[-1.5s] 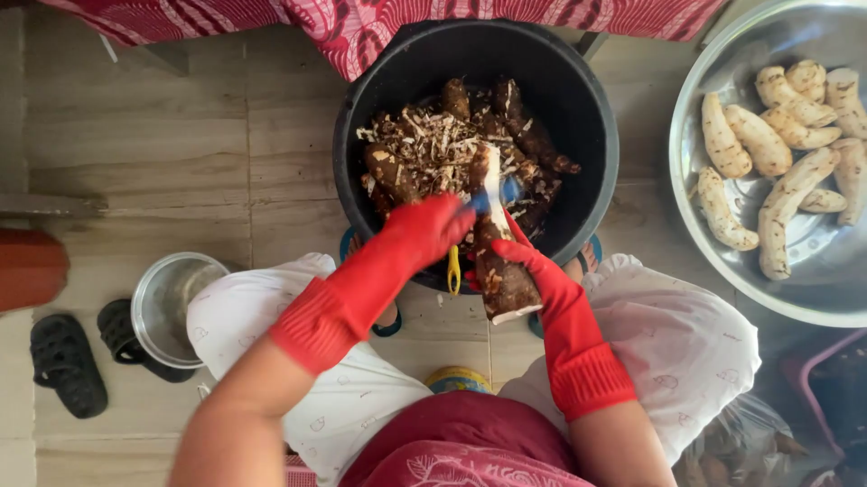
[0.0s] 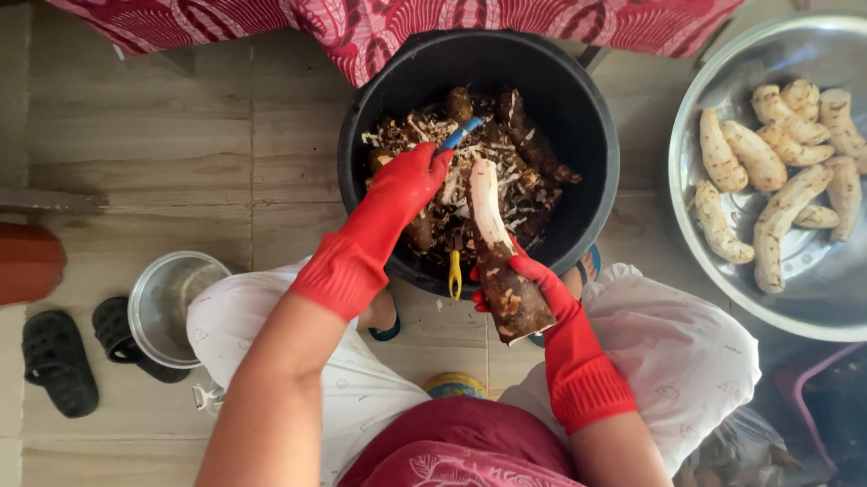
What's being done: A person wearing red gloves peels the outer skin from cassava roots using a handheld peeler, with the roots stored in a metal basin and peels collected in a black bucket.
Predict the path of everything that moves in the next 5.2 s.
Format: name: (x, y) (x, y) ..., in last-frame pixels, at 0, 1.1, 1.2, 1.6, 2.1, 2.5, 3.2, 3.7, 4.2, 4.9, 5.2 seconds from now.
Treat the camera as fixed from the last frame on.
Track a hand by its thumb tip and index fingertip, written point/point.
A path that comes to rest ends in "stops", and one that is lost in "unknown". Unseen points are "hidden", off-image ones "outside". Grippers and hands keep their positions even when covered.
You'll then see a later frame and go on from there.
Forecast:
cassava root: (501, 252) (486, 245) (490, 241) (498, 246) (502, 245) (507, 241) (509, 244) (506, 247) (497, 242) (489, 239) (519, 204)
blue peeler: (454, 139) (456, 147) (468, 150) (471, 153) (484, 200) (487, 210) (477, 191) (449, 153) (475, 198) (439, 156) (448, 257)
left hand: (454, 161)/(442, 159) (481, 167)/(462, 162) (476, 181)/(462, 177) (462, 187)/(455, 176) (471, 221)/(459, 213) (481, 225)/(469, 223) (471, 216)/(462, 212) (447, 170)/(437, 184) (463, 207)/(456, 196) (444, 179)/(438, 185) (453, 231)/(463, 244)
right hand: (516, 257)/(493, 241) (453, 279)/(479, 218) (467, 264)/(490, 212) (477, 269)/(493, 217) (489, 258)/(496, 220) (507, 250)/(499, 227) (535, 245)/(489, 246) (523, 269)/(501, 233) (484, 267)/(495, 213) (469, 298)/(482, 224) (471, 265)/(496, 196)

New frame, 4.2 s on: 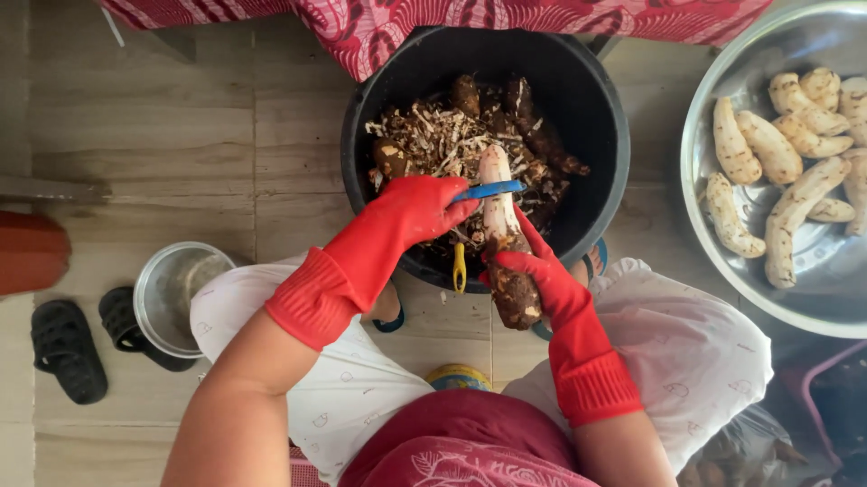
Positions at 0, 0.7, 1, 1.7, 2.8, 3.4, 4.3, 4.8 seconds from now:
cassava root: (505, 238) (498, 234) (529, 198) (484, 201) (488, 206) (486, 200) stops
blue peeler: (484, 192) (447, 148) (455, 252) (437, 160) (450, 150) (447, 148) (474, 198) (480, 200)
left hand: (472, 201)/(464, 190) (452, 172)/(446, 179) (460, 225)/(470, 239) (446, 145)/(439, 161) (446, 157)/(439, 155) (445, 153)/(433, 150) (458, 209)/(450, 202) (467, 209)/(452, 209)
right hand: (492, 264)/(504, 208) (476, 294)/(490, 219) (479, 261)/(506, 191) (476, 248)/(492, 224) (478, 228)/(495, 215) (476, 234)/(494, 205) stops

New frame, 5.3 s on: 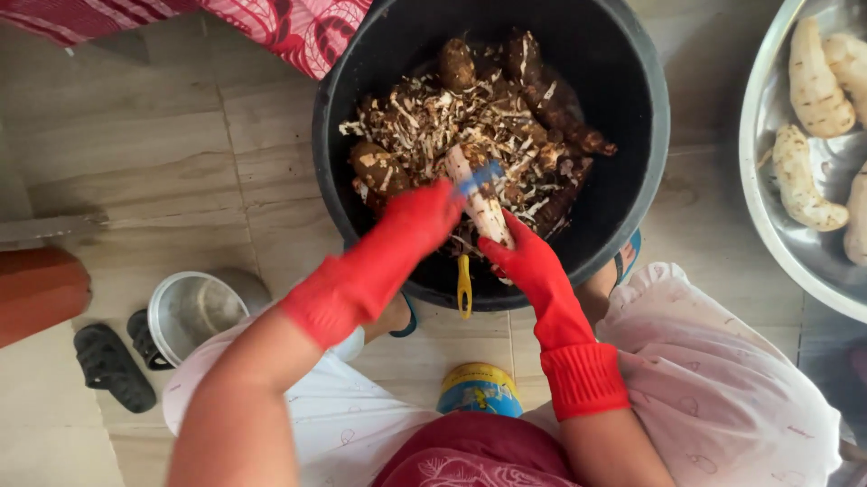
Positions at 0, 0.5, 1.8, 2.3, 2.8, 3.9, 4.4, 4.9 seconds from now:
blue peeler: (474, 181) (465, 160) (456, 177) (452, 148) (445, 136) (468, 221) (468, 192) (448, 164)
left hand: (463, 201)/(450, 204) (461, 186)/(444, 192) (452, 204)/(435, 203) (451, 175)/(437, 177) (441, 158)/(426, 154) (453, 235)/(439, 231) (462, 210)/(445, 211) (446, 183)/(432, 185)

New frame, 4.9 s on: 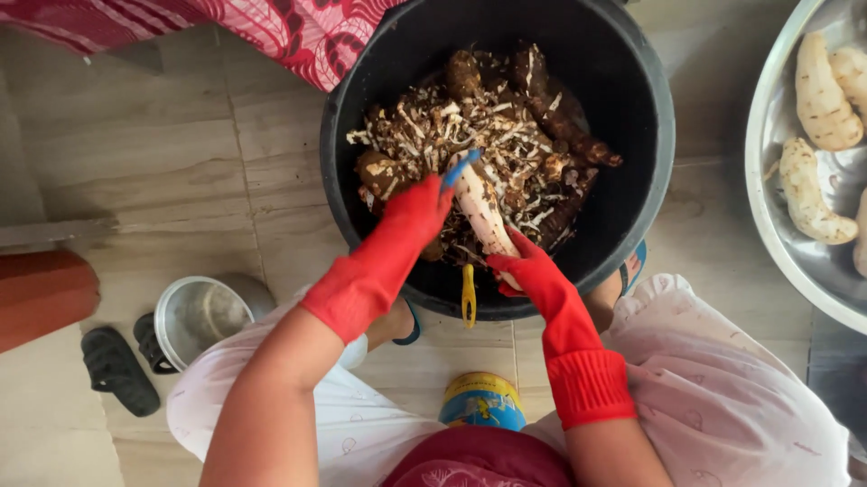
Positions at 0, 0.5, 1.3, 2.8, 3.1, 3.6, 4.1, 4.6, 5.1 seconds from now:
blue peeler: (457, 172) (441, 163) (456, 154) (442, 151) (447, 173) (437, 151) (483, 212) (473, 198) (478, 203)
left hand: (454, 190)/(440, 191) (449, 190)/(440, 197) (441, 170)/(442, 172) (441, 165)/(429, 167) (452, 196)/(436, 198) (438, 161)/(422, 158) (466, 225)/(454, 222) (463, 220)/(446, 221) (470, 230)/(452, 225)
right hand: (487, 258)/(504, 230) (477, 243)/(497, 235) (477, 242)/(501, 227) (473, 248)/(504, 222) (477, 246)/(506, 226) stops

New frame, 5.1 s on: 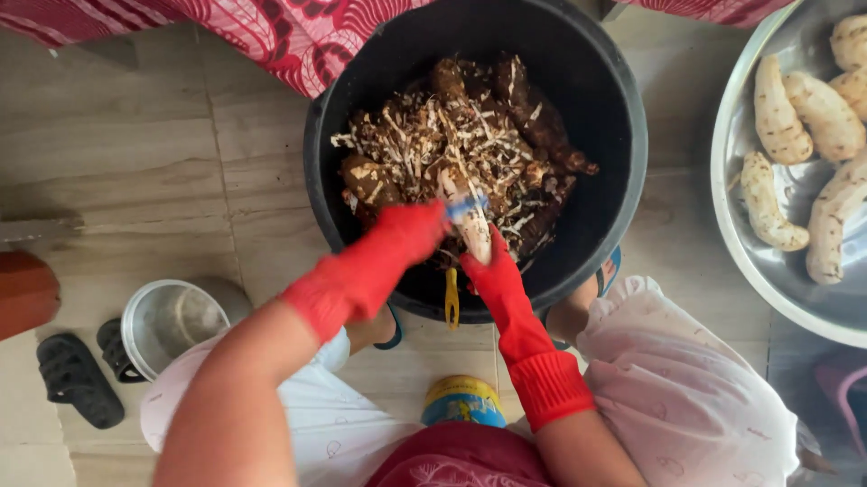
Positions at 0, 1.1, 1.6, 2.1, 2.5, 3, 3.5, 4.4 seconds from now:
blue peeler: (461, 208) (423, 163) (421, 159) (435, 166) (457, 205) (424, 167) (449, 185) (440, 163)
left hand: (453, 235)/(435, 230) (439, 197)/(421, 195) (427, 177)/(409, 176) (431, 174)/(414, 169) (446, 217)/(433, 217) (427, 174)/(414, 177) (440, 204)/(427, 206) (436, 181)/(422, 187)
right hand: (463, 255)/(489, 228) (464, 269)/(493, 228) (465, 272)/(490, 231) (470, 273)/(493, 231) (466, 268)/(495, 239) (466, 270)/(491, 240) (461, 263)/(480, 246) (463, 262)/(475, 255)

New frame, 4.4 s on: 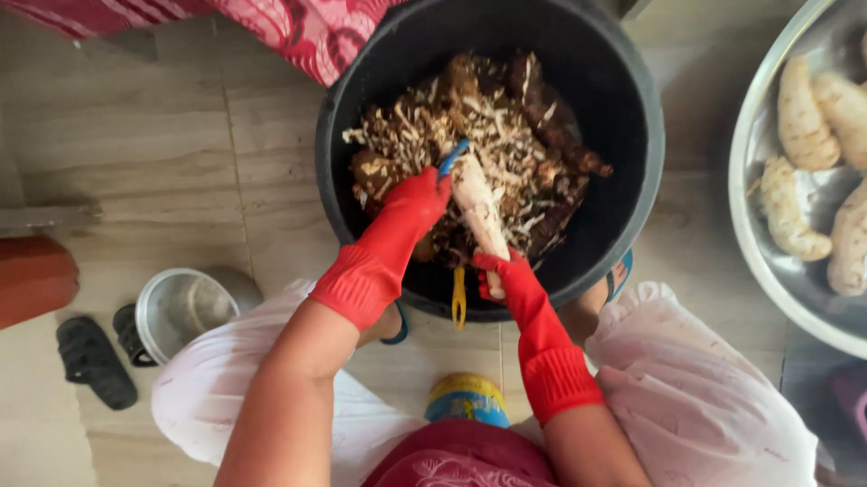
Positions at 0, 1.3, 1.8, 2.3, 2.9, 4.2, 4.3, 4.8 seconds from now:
cassava root: (481, 219) (478, 224) (479, 221) (492, 237) (487, 313) (495, 313) (501, 311) (486, 322)
blue peeler: (450, 161) (460, 183) (462, 206) (477, 239) (430, 211) (423, 246) (468, 322) (404, 217)
left hand: (445, 179)/(431, 185) (455, 197)/(444, 201) (452, 222)/(443, 219) (472, 266)/(464, 253) (450, 235)/(452, 209) (424, 290)/(418, 264) (451, 352)/(443, 317) (417, 236)/(433, 212)
right hand: (470, 261)/(483, 254) (465, 264)/(478, 258) (477, 248)/(495, 236) (499, 266)/(498, 263) (460, 357)/(472, 326) (476, 344)/(479, 322) (479, 335)/(481, 315) (491, 344)/(470, 360)

